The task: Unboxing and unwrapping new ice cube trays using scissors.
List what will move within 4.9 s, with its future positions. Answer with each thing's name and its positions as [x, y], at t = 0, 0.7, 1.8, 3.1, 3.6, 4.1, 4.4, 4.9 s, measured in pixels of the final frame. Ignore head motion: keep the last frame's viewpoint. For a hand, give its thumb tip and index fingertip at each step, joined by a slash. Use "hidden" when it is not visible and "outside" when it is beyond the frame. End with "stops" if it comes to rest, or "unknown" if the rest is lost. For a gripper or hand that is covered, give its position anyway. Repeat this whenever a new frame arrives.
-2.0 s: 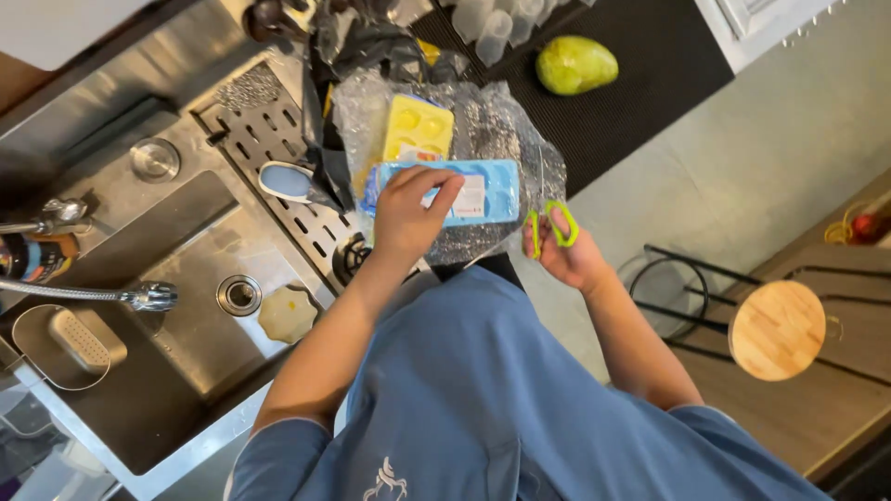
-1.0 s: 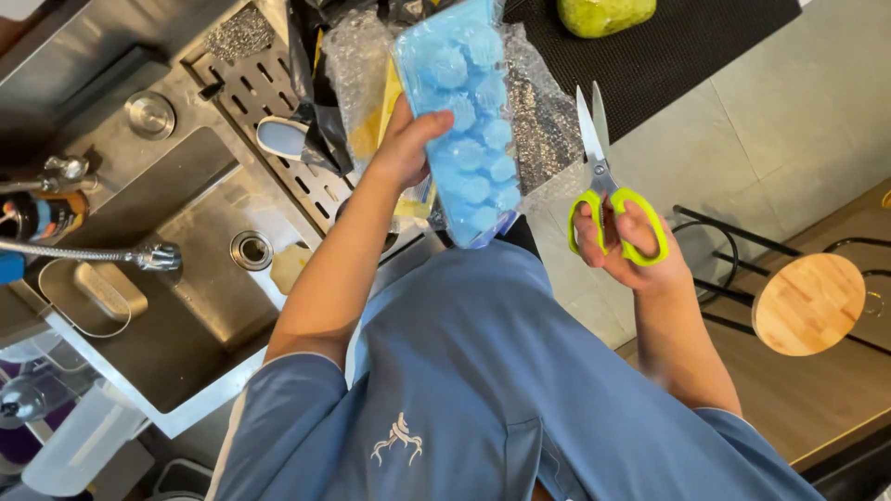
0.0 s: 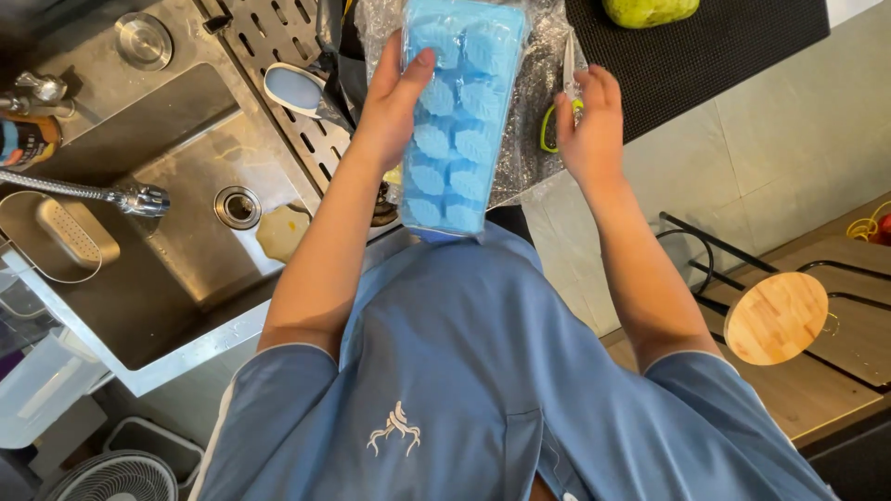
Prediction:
blue ice cube tray: [457, 118] [443, 159] [428, 200] [732, 78] [584, 102] [555, 116] [567, 116] [658, 93]
yellow ice cube tray: [460, 64] [460, 64] [460, 64] [460, 64] [460, 64] [460, 64] [460, 64] [448, 89]
clear plastic wrapper with white card: [457, 118] [443, 161] [447, 194] [425, 143] [521, 90] stops
clear plastic wrapper with blue header: [460, 64] [460, 64] [460, 64] [460, 64] [460, 64] [460, 64] [460, 64] [448, 89]
printed paper label: [456, 95] [456, 95] [456, 95] [456, 95] [456, 95] [456, 95] [456, 95] [440, 109]
left hand: [426, 59]/[419, 22] [436, 66]/[471, 73] [459, 187]/[445, 159] [401, 188]/[399, 155] [516, 92]/[522, 71] [516, 137]/[512, 89] [516, 150]/[509, 102] [411, 157]/[379, 130]
right hand: [566, 96]/[583, 73] [566, 31]/[565, 22] [557, 125]/[546, 135] [858, 77]/[837, 81] [573, 191]/[560, 182] [571, 164]/[585, 136] [551, 158]/[550, 144] [649, 121]/[648, 109]

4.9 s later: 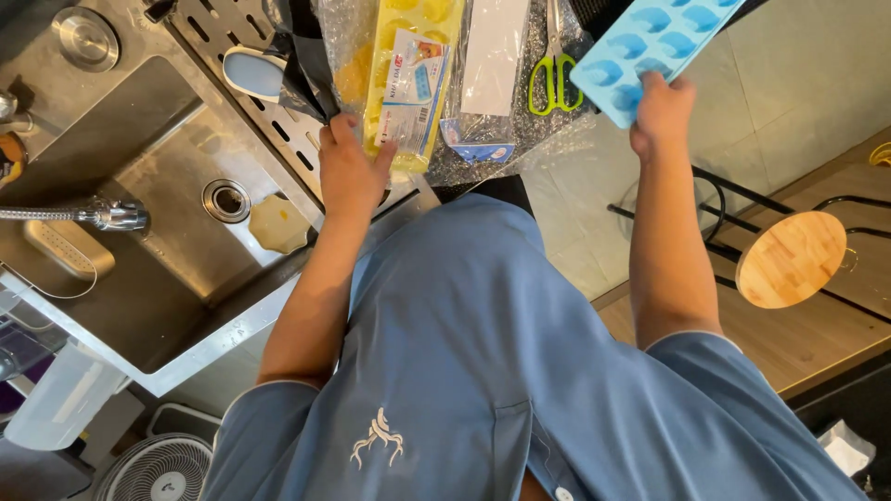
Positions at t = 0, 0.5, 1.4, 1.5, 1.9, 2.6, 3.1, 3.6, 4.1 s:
blue ice cube tray: [654, 45] [606, 64] stops
yellow ice cube tray: [412, 72] [407, 87] [436, 87] [447, 91] [448, 97] [472, 106] [470, 103] [432, 98] [425, 117]
clear plastic wrapper with blue header: [412, 72] [408, 87] [437, 86] [448, 90] [448, 97] [474, 105] [468, 92] [435, 93] [431, 112]
printed paper label: [411, 90] [400, 116] hidden hidden hidden hidden hidden [432, 76] [433, 98]
left hand: [392, 141]/[355, 116] [340, 160]/[339, 153] [353, 143]/[387, 133] [360, 150]/[361, 111] [405, 169]/[358, 92] [394, 160]/[393, 150] [414, 173]/[380, 79] [407, 59]/[395, 44] [419, 86]/[387, 61]
right hand: [649, 73]/[648, 59] [571, 74]/[583, 50] [480, 76]/[473, 56] [499, 65]/[486, 57] [528, 53]/[504, 52] [540, 52]/[522, 51] [546, 47]/[514, 68] [545, 100]/[559, 63] [539, 73]/[533, 86]

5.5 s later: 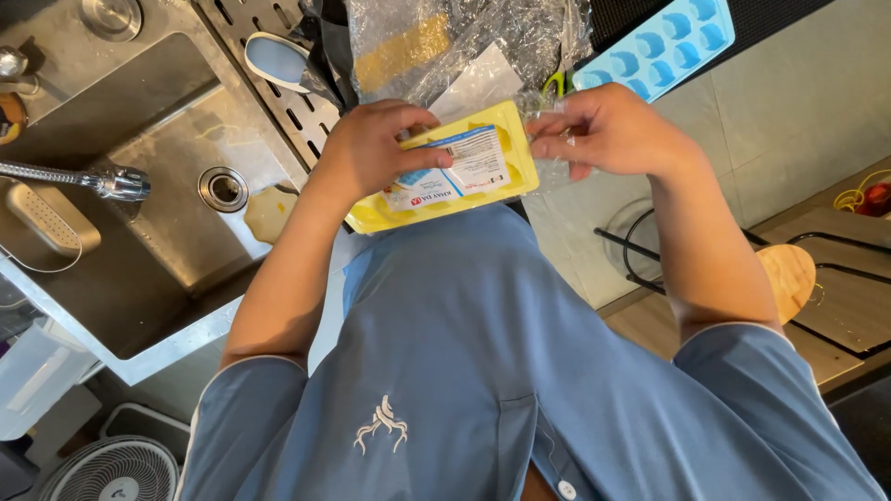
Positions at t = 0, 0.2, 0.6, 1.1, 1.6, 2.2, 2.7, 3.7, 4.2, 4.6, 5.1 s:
blue ice cube tray: [654, 53] [654, 53] [654, 53] [654, 53] [654, 53] [654, 53] [654, 53] [659, 45] [636, 48] [644, 53] [743, 37]
yellow ice cube tray: [443, 170] [447, 170] [562, 103] [592, 92] [630, 92] [701, 97] [665, 81] [648, 78] [651, 75] [660, 82] [655, 111]
clear plastic wrapper with blue header: [452, 167] [446, 170] [419, 194] [414, 160] [414, 160] [414, 160] [414, 160] [414, 160] [465, 131] [502, 116] [502, 116]
printed paper label: [448, 167] [451, 169] [513, 138] [531, 130] [497, 130] [413, 78] [425, 14] [488, 45] stops
left hand: [449, 163]/[431, 125] [455, 166]/[437, 135] [441, 176]/[434, 156] [497, 166]/[459, 55] [528, 129]/[511, 77] [416, 26]/outside outside [423, 32]/outside [428, 157]/[398, 116] [460, 145]/[435, 94] [538, 114]/[543, 77]
right hand: [545, 139]/[533, 124] [529, 157]/[530, 139] [656, 61]/[663, 71] [679, 68]/[696, 78] [738, 54]/[738, 76] [660, 140]/[656, 130] [596, 113]/[586, 110] [643, 98]/[672, 87] [643, 93]/[654, 92] [646, 99]/[645, 90] [634, 113]/[621, 97]

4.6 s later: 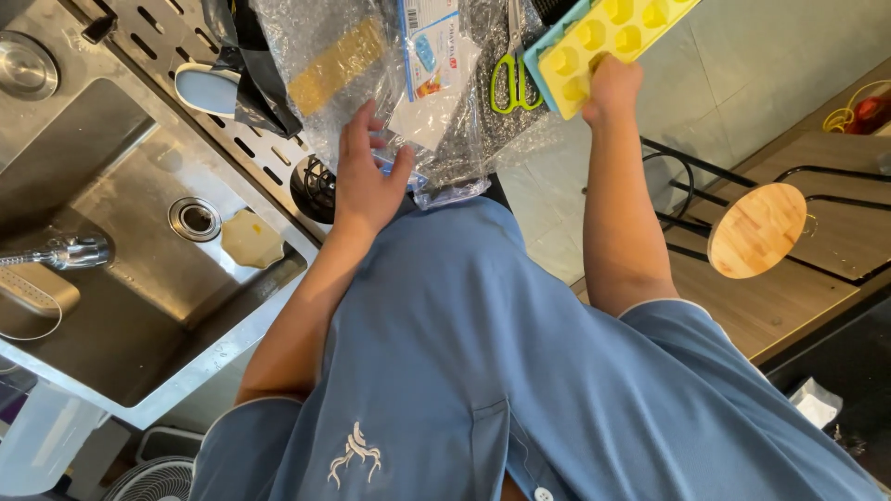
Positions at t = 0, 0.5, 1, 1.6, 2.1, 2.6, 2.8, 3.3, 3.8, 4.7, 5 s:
blue ice cube tray: [551, 45] [559, 87] [467, 109] [457, 163] [263, 288] [200, 328] [179, 282] [210, 189] [207, 198] [202, 214] [202, 214]
yellow ice cube tray: [613, 39] [601, 82] [531, 96] [537, 125] [312, 224] [155, 336] [142, 293] [185, 224] [157, 250] stops
green-handled scissors: [512, 56] [512, 56] [512, 56] [512, 56] [512, 56] [512, 56] [512, 56] [512, 56] [512, 56] [499, 71] [619, 29]
clear plastic wrapper with blue header: [445, 139] [445, 139] [445, 139] [445, 139] [445, 139] [445, 139] [445, 139] [445, 139] [445, 139] [445, 139] [429, 126]
printed paper label: [432, 42] [432, 42] [432, 42] [432, 42] [432, 42] [432, 42] [432, 42] [432, 42] [432, 42] [432, 42] [412, 40]
bubble wrap with yellow tape: [397, 77] [397, 77] [397, 77] [397, 77] [397, 77] [397, 77] [397, 77] [397, 77] [397, 77] [370, 38] [372, 63]
left hand: [408, 151]/[371, 103] [480, 106]/[479, 65] [479, 121]/[472, 64] [478, 176]/[467, 101] [358, 222]/[335, 182] [186, 329]/[185, 304] [164, 286]/[166, 266] [198, 215]/[208, 200] [208, 216]/[208, 214] [416, 108]/[296, 77] [407, 108]/[310, 77]
right hand: [604, 57]/[603, 47] [585, 83]/[569, 67] [549, 89]/[549, 58] [546, 104]/[556, 68] [399, 199]/[374, 153] [376, 261]/[364, 249] [378, 243]/[372, 228] [438, 246]/[446, 235] [542, 131]/[543, 127] [537, 93]/[545, 81] [624, 68]/[629, 58]

